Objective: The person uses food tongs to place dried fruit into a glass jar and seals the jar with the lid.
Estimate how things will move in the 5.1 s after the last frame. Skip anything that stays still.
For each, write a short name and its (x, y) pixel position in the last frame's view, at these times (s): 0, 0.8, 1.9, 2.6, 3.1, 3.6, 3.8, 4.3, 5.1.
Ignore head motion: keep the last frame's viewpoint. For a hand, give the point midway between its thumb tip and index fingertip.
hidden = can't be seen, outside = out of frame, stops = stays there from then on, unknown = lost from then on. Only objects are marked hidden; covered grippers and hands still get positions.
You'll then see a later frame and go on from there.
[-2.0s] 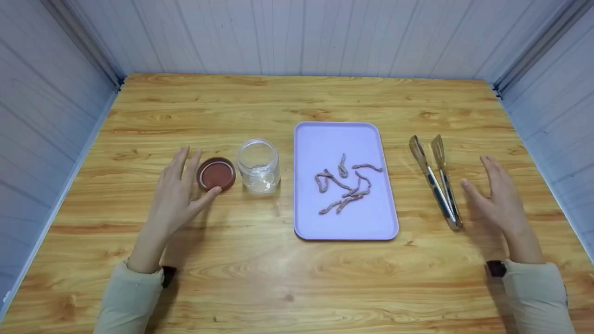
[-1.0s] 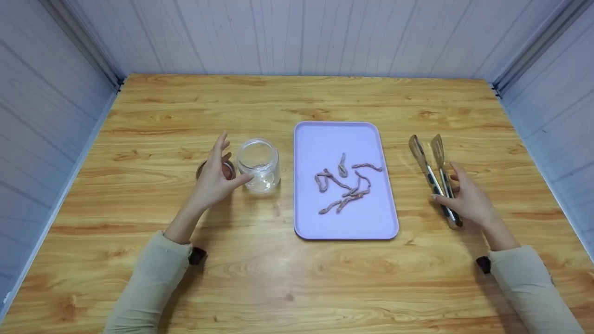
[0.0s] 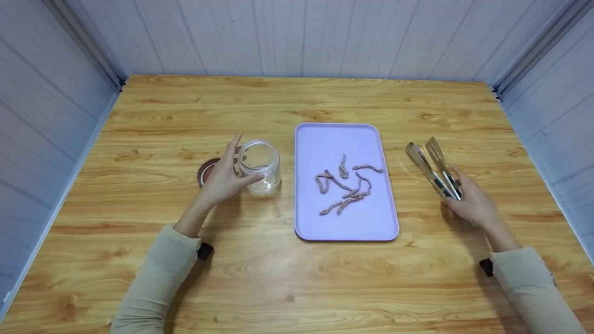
metal food tongs: (440, 176) (442, 172) (426, 175) (409, 176) (408, 175) (408, 175) stops
right hand: (445, 179) (449, 179) (437, 184) (421, 184) stops

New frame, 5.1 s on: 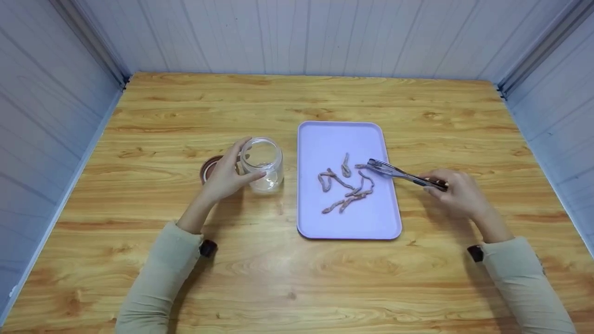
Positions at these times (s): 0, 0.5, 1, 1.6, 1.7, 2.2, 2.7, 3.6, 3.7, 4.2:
metal food tongs: (407, 176) (407, 173) (411, 161) (407, 143) (405, 141) (381, 129) (348, 135) (308, 142) (307, 143) (313, 138)
wavy dried fruit strip: (365, 166) (364, 161) (363, 150) (354, 135) (352, 132) (327, 125) (296, 133) (259, 145) (258, 145) hidden
right hand: (420, 183) (422, 179) (425, 168) (423, 149) (421, 145) (397, 133) (365, 138) (325, 144) (324, 144) (330, 140)

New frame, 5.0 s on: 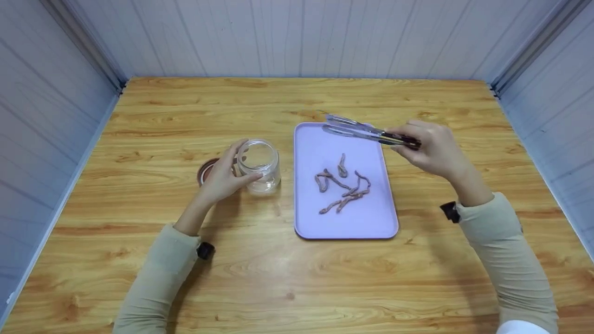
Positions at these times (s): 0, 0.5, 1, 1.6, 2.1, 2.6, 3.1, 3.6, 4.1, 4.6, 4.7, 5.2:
metal food tongs: (371, 133) (383, 155) (381, 171) (379, 176) (378, 176) (377, 178) (378, 178) (385, 171) (390, 161) (389, 151) (389, 150) (381, 146)
hooked dried fruit strip: (342, 167) (342, 167) (342, 167) (342, 167) (342, 167) (334, 168) (334, 168) (339, 160) (342, 149) (339, 141) (338, 140) (327, 136)
right hand: (386, 139) (397, 161) (396, 176) (392, 181) (391, 182) (389, 185) (389, 185) (397, 178) (403, 169) (403, 158) (403, 157) (395, 152)

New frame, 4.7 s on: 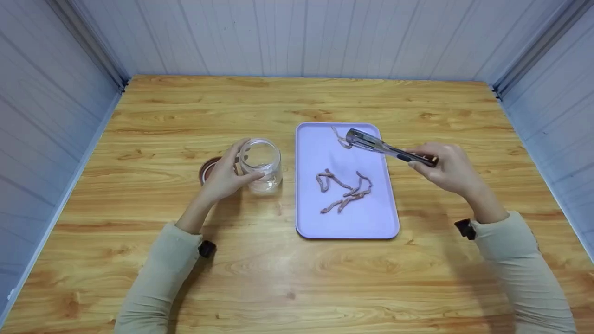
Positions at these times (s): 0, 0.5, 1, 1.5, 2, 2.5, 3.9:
metal food tongs: (391, 150) (383, 146) (363, 142) (332, 145) (315, 151) (317, 150) (383, 170)
hooked dried fruit strip: (340, 140) (329, 136) (307, 135) (276, 139) (263, 152) hidden hidden
right hand: (405, 158) (397, 152) (376, 148) (346, 151) (329, 155) (331, 155) (395, 177)

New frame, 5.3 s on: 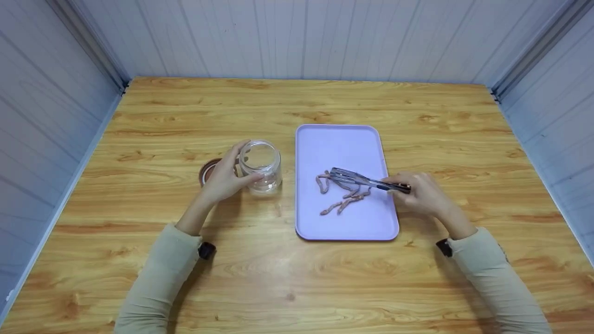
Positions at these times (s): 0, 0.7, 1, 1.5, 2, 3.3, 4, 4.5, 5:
metal food tongs: (370, 182) (371, 178) (375, 174) (382, 163) (377, 150) (325, 144) (311, 151) (308, 151) (320, 148)
bent dried fruit strip: (322, 183) (321, 180) (324, 177) (327, 162) (319, 150) (270, 145) (257, 156) hidden hidden
right hand: (383, 186) (384, 184) (387, 181) (394, 169) (389, 156) (338, 150) (326, 155) (323, 156) (335, 153)

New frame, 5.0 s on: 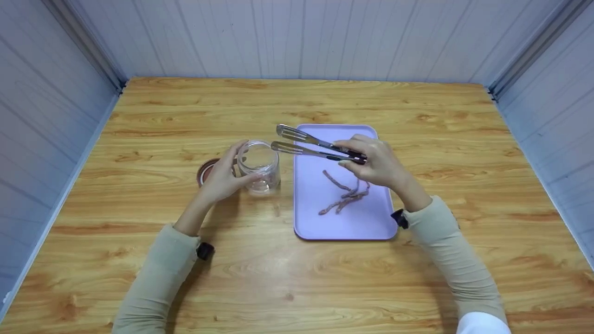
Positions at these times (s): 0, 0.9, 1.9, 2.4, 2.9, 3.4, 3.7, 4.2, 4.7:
metal food tongs: (318, 148) (367, 158) (382, 179) (375, 185) (374, 188) (373, 189) (372, 188) (375, 184) (379, 172)
straight dried fruit strip: (335, 182) (335, 182) (335, 182) (335, 182) (335, 182) (330, 181) (328, 180) (330, 175) (331, 161)
right hand: (333, 153) (379, 163) (395, 184) (389, 191) (387, 194) (386, 194) (387, 193) (388, 189) (391, 178)

